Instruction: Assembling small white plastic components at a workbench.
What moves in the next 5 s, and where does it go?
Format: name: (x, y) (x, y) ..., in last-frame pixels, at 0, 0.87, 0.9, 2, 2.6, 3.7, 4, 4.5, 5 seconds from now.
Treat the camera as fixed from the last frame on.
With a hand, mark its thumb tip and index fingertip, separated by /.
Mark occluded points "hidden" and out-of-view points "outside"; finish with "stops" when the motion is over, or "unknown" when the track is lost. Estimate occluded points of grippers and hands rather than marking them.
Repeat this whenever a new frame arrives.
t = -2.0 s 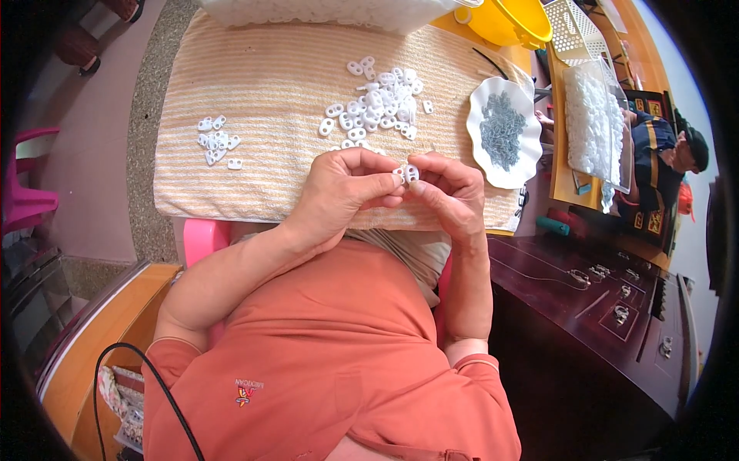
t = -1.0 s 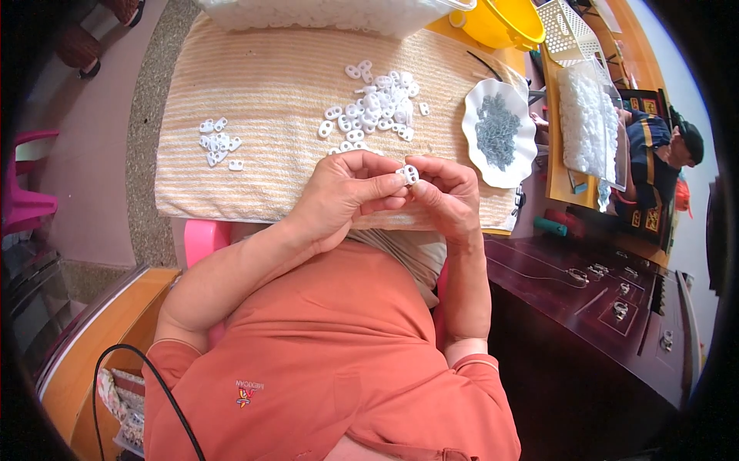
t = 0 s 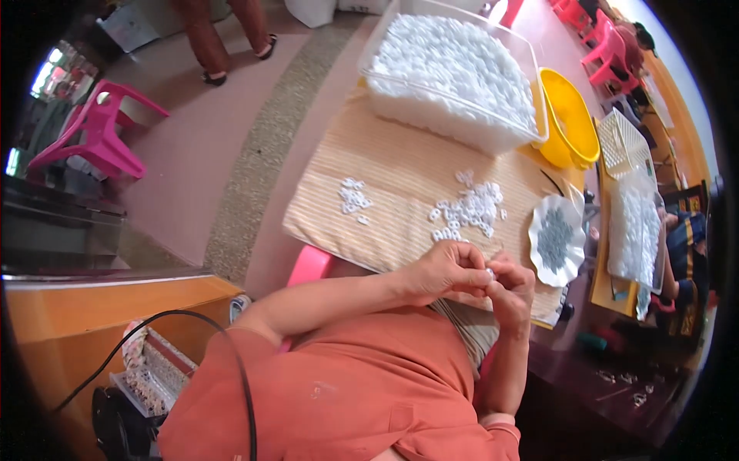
white two-hole plastic cord lock: (490, 274) (517, 262) (515, 263) (521, 241) (581, 216) hidden hidden hidden hidden
left hand: (487, 279)/(482, 276) (540, 357)/(562, 347) (547, 386)/(572, 382) (488, 273)/(507, 249) (465, 248)/(472, 234) (461, 240)/(467, 228) stops
right hand: (486, 284)/(485, 269) (517, 262)/(520, 257) (516, 263)/(518, 258) (527, 246)/(526, 235) (576, 218)/(583, 208) (511, 239)/(512, 226) (505, 247)/(503, 243) (504, 246)/(501, 242) (512, 234)/(513, 230)

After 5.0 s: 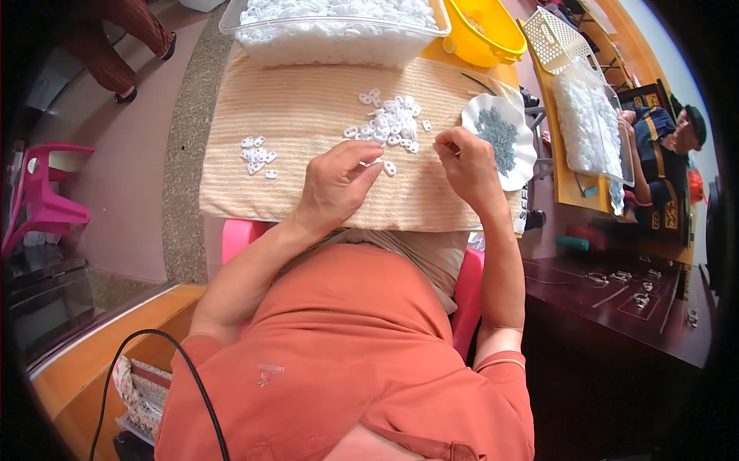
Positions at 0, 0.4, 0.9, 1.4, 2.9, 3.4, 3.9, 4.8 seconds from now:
small white plastic plunger insert: (426, 126) (426, 126) (414, 150) (399, 178) (392, 167) (391, 168) (393, 172) (394, 173)
left hand: (378, 165)/(379, 152) (383, 173)/(384, 160) (386, 175)/(387, 160) (395, 186)/(397, 168) (394, 182)/(395, 178) (390, 177)/(390, 174) (387, 173)/(391, 165) (388, 176)/(393, 167)
right hand: (442, 145)/(443, 141) (441, 132)/(436, 122) (435, 132)/(435, 124) (406, 180)/(406, 178) (402, 185)/(403, 187) (405, 184)/(400, 180) (409, 175)/(408, 171) (406, 177)/(402, 174)

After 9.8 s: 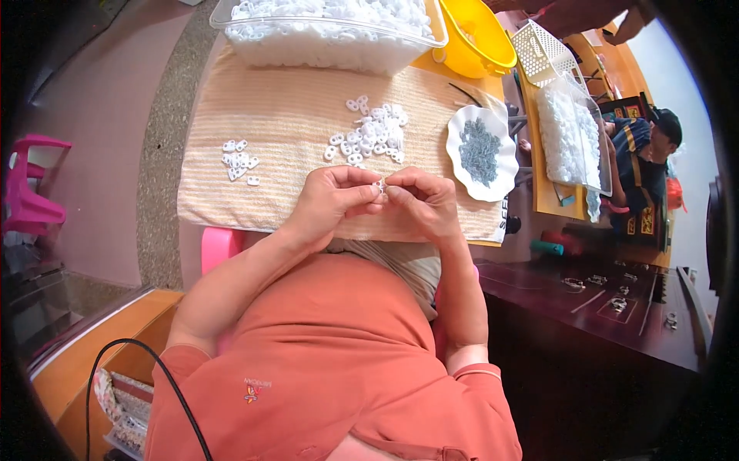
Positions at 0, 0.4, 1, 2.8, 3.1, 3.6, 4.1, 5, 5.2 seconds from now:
white oval two-hole plastic shell: hidden (416, 120) (416, 127) (419, 160) (416, 162) (411, 167) (402, 176) (397, 185) (396, 185)
right hand: (394, 189)/(389, 182) (418, 122)/(420, 115) (415, 131)/(416, 126) (422, 167)/(422, 154) (422, 161)/(425, 155) (412, 173)/(411, 160) (401, 186)/(399, 165) (398, 193)/(393, 172) (398, 194)/(394, 173)

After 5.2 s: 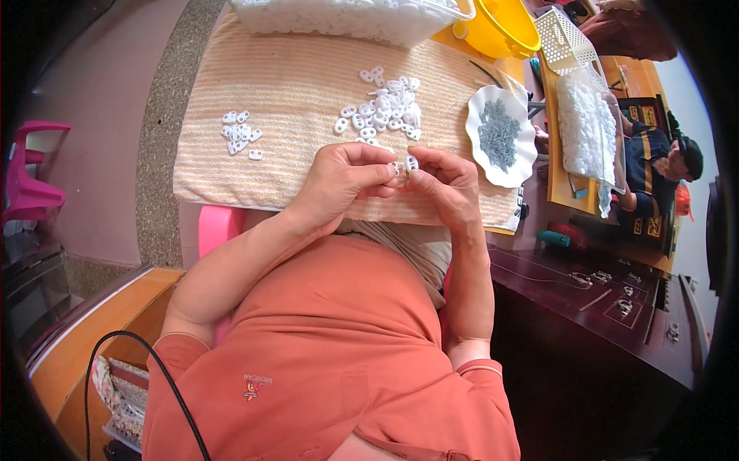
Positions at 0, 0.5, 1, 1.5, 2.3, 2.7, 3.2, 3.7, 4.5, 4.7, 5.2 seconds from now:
white oval two-hole plastic shell: (411, 164) (410, 166) (408, 167) (406, 170) (405, 172) (405, 174) (403, 177) (404, 180) stops
left hand: (390, 167)/(393, 161) (391, 168)/(394, 162) (392, 169)/(395, 163) (392, 171)/(396, 164) (393, 173)/(394, 166) (392, 174)/(395, 169) (392, 177)/(395, 171) stops
right hand: (413, 173)/(409, 151) (412, 176)/(407, 152) (411, 178)/(405, 155) (408, 182)/(403, 157) (408, 183)/(402, 161) (409, 186)/(403, 164) (407, 190)/(402, 166) (409, 194)/(404, 170) stops

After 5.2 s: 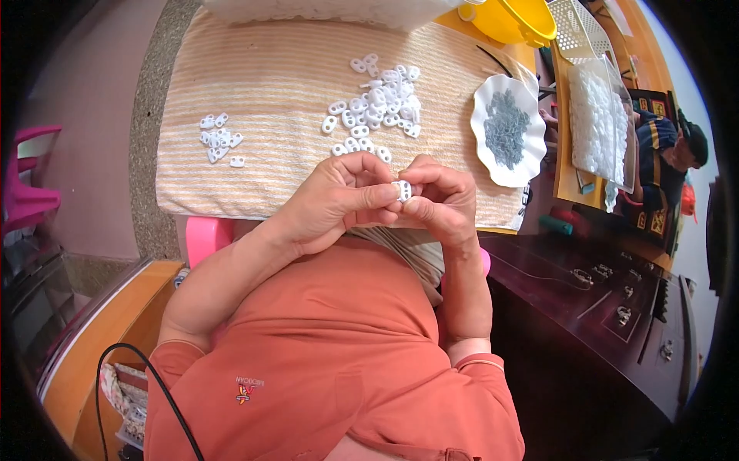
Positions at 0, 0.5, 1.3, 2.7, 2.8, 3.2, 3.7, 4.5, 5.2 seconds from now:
white oval two-hole plastic shell: (402, 190) (401, 193) (381, 189) (377, 187) (376, 185) (380, 178) (390, 180) (413, 153) (424, 147)
left hand: (391, 188)/(389, 182) (392, 190)/(387, 190) (379, 193)/(369, 187) (375, 195)/(362, 184) (374, 193)/(360, 181) (374, 181)/(363, 174) (378, 178)/(372, 177) (378, 175)/(377, 177) (380, 175)/(379, 176)
right hand: (405, 203)/(403, 175) (402, 206)/(401, 179) (382, 206)/(381, 180) (375, 205)/(370, 181) (375, 203)/(369, 180) (381, 194)/(375, 176) (390, 190)/(387, 180) (414, 161)/(411, 145) (426, 151)/(421, 137)

